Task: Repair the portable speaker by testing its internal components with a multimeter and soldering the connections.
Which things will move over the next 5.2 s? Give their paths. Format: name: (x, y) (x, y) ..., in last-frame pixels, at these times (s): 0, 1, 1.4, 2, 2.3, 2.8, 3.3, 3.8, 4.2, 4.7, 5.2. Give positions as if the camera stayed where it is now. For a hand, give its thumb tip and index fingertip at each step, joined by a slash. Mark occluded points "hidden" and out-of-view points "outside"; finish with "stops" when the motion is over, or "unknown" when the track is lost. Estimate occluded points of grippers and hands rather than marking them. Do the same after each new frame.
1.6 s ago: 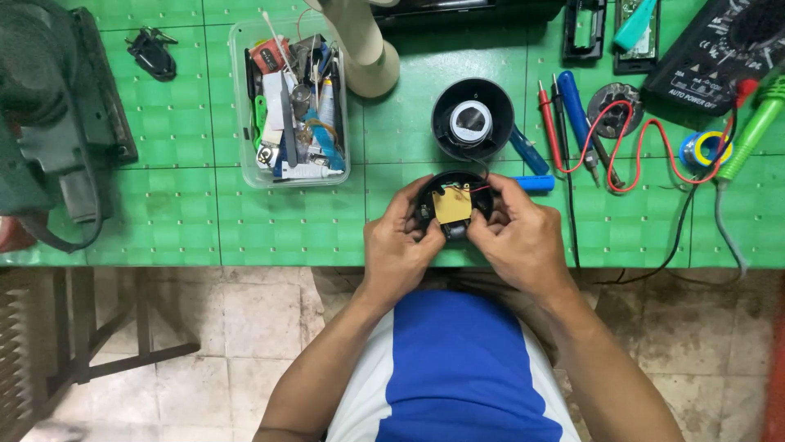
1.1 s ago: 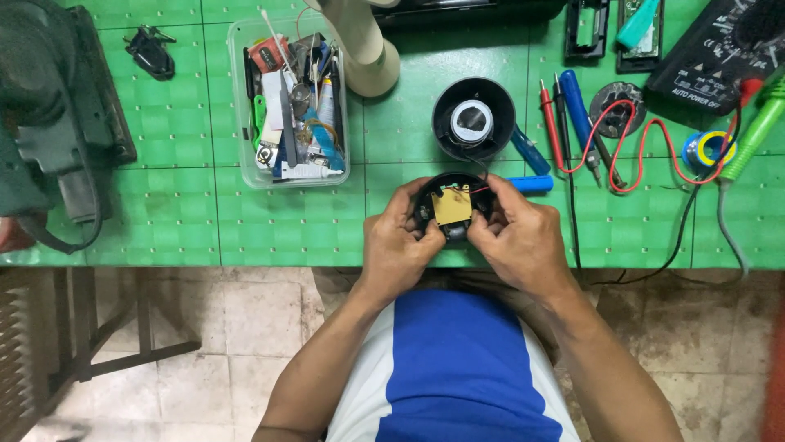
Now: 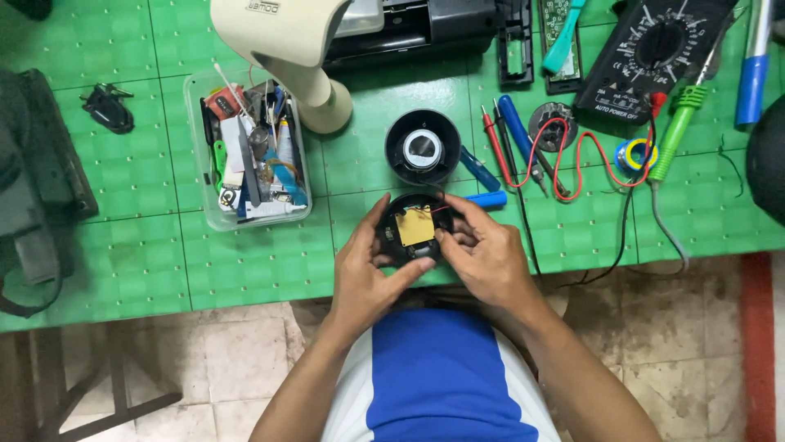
screwdriver with translucent dark blue handle: (473, 165) (475, 163) (510, 159) (501, 261) (501, 256) (501, 249) (500, 244) (498, 241) (498, 246) (490, 284) (471, 294)
left hand: (430, 264)/(385, 196) (439, 261)/(389, 196) (439, 260)/(384, 194) (437, 252)/(391, 200) (435, 250)/(388, 194) (433, 251)/(392, 199) (433, 251)/(394, 201) (432, 247)/(397, 204) (438, 247)/(389, 204) (448, 252)/(390, 199) (456, 249)/(397, 202)
right hand: (444, 235)/(442, 197) (472, 173)/(483, 163) (515, 174)/(525, 163) (495, 262)/(491, 251) (491, 251)/(492, 255) (496, 247)/(493, 250) (490, 241)/(488, 240) (487, 239)/(482, 236) (487, 244)/(499, 235) (471, 276)/(475, 264) (452, 280)/(457, 274)

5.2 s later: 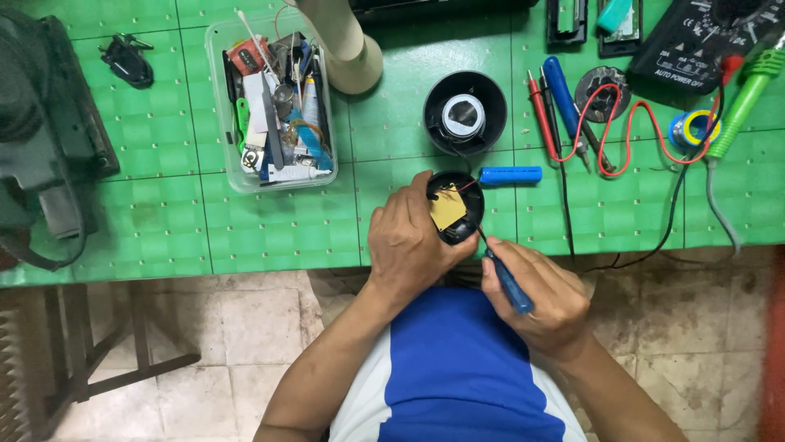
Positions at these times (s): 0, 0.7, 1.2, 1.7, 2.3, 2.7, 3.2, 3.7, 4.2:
screwdriver with translucent dark blue handle: (502, 273) (498, 271) (514, 270) (506, 272) (522, 265) (498, 279) (510, 278) (512, 272) (491, 283)
right hand: (481, 257)/(487, 250) (482, 254)/(484, 248) (499, 248)/(496, 244) (491, 252)/(491, 248) (502, 246)/(500, 241) (481, 261)/(481, 252) (486, 260)/(490, 252) (492, 252)/(495, 249) (475, 258)/(475, 253)

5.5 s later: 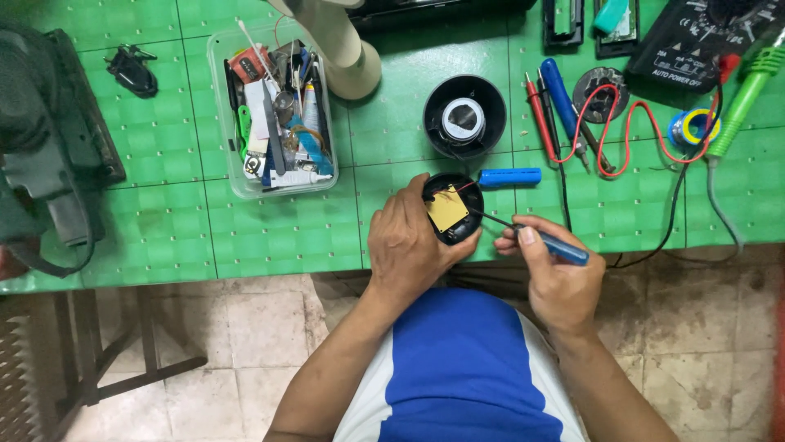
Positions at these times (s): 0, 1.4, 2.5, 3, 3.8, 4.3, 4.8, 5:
screwdriver with translucent dark blue handle: (540, 239) (540, 213) (758, 254) (767, 196) (736, 178) stops
left hand: (484, 226)/(424, 177) (482, 232)/(423, 174) (484, 251)/(415, 182) (481, 256)/(411, 183) (473, 260)/(417, 183) (466, 259)/(417, 182) stops
right hand: (524, 228)/(516, 221) (527, 200)/(514, 197) (744, 234)/(768, 241) (761, 196)/(771, 171) (483, 239)/(478, 231) (473, 238)/(455, 228) (468, 236)/(459, 231) (466, 234)/(464, 233)

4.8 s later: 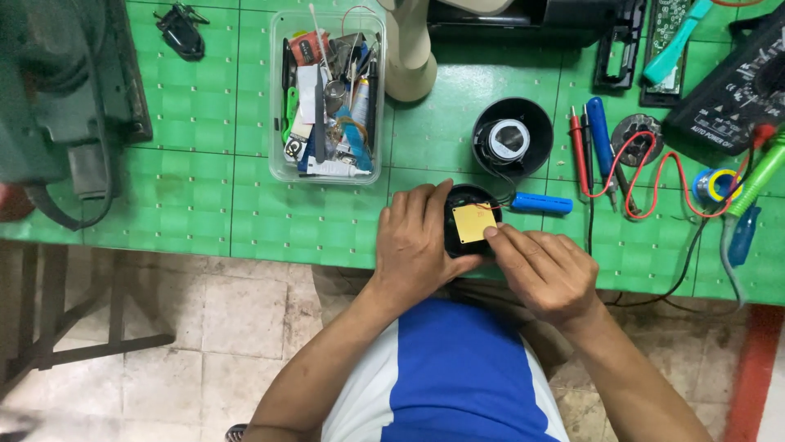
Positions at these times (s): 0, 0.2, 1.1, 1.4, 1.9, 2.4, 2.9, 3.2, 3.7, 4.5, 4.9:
small yellow and green circuit board: (475, 222) (477, 222) (487, 212) (488, 208) (488, 203) (499, 191) (500, 193) (494, 193) (482, 187) (468, 182) (451, 181)
blue cylindrical battery: (542, 204) (542, 204) (542, 204) (542, 204) (542, 204) (542, 204) (547, 207) (551, 210) (582, 188) (516, 112) (452, 114)
left hand: (485, 261)/(448, 179) (483, 261)/(446, 178) (485, 256)/(442, 173) (486, 259)/(450, 169) (486, 239)/(470, 179) (480, 193)/(484, 187) (480, 190)/(484, 186) (472, 191)/(476, 187) (460, 190)/(461, 186) (446, 187)/(444, 183) (429, 188)/(426, 185)
right hand: (499, 239)/(489, 233) (496, 237)/(495, 235) (508, 218)/(513, 217) (509, 215)/(513, 212) (512, 201)/(513, 198) (548, 186)/(540, 180) (553, 213)/(552, 191) (562, 218)/(564, 202) (598, 194)/(593, 168) (529, 83)/(525, 84) (444, 81)/(469, 105)

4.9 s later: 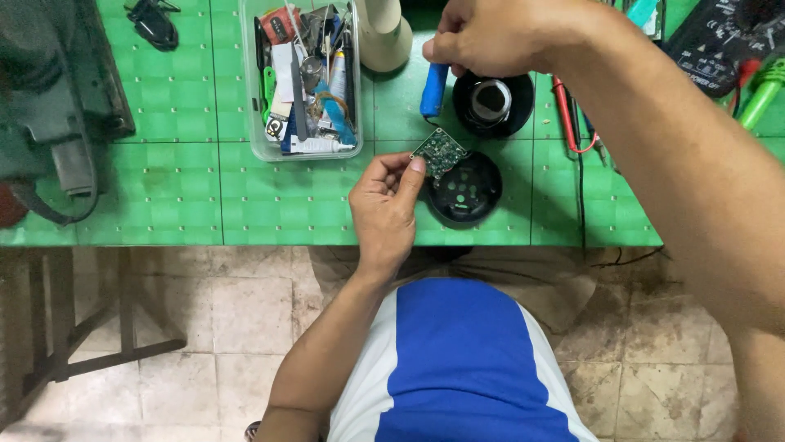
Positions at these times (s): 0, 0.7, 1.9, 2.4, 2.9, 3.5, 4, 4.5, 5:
blue cylindrical battery: (435, 82) (413, 125) (401, 116) stops
red multimeter probe: (564, 110) (564, 110) (564, 110) (564, 110) (563, 96) (597, 107) (595, 134) (585, 154) (564, 180)
black multimeter probe: (574, 114) (574, 114) (574, 114) (574, 114) (572, 93) (584, 111) (579, 143) (566, 164) (535, 180)
right hand: (424, 49)/(452, 73) (409, 90)/(409, 94) (583, 216)/(585, 213) (635, 176)/(631, 166) (550, 125)/(574, 99) (594, 134)/(604, 105) (579, 156)/(574, 149) (566, 177)/(569, 172) (544, 199)/(554, 193)

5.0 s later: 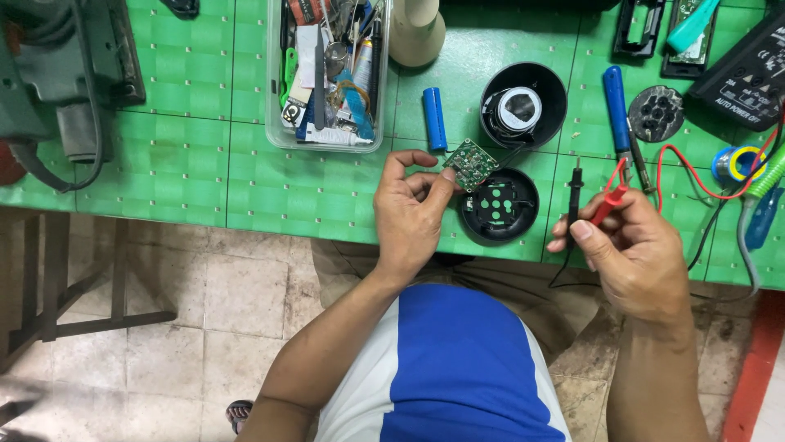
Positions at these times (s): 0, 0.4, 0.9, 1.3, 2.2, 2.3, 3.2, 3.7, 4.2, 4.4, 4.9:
red multimeter probe: (606, 209) (576, 218) (570, 223) (559, 230) (522, 233) (520, 234) (509, 229) (513, 232) (552, 229) (526, 238) (514, 238)
black multimeter probe: (574, 204) (546, 216) (539, 224) (533, 233) (493, 224) (491, 224) (484, 222) (484, 223) (483, 225) (485, 229) (483, 221)
left hand: (451, 171)/(434, 165) (450, 172)/(436, 171) (447, 170)/(443, 166) (446, 171)/(449, 169) (471, 196)/(462, 165) (476, 198)/(462, 165) (479, 196)/(461, 168) stops
right hand: (578, 223)/(589, 219) (555, 238)/(561, 229) (553, 241)/(556, 232) (544, 246)/(547, 236) (505, 253)/(506, 240) (502, 251)/(503, 239) (490, 243)/(493, 236) (495, 244)/(497, 236) (528, 241)/(560, 214) (509, 243)/(545, 205) (490, 238)/(528, 192)

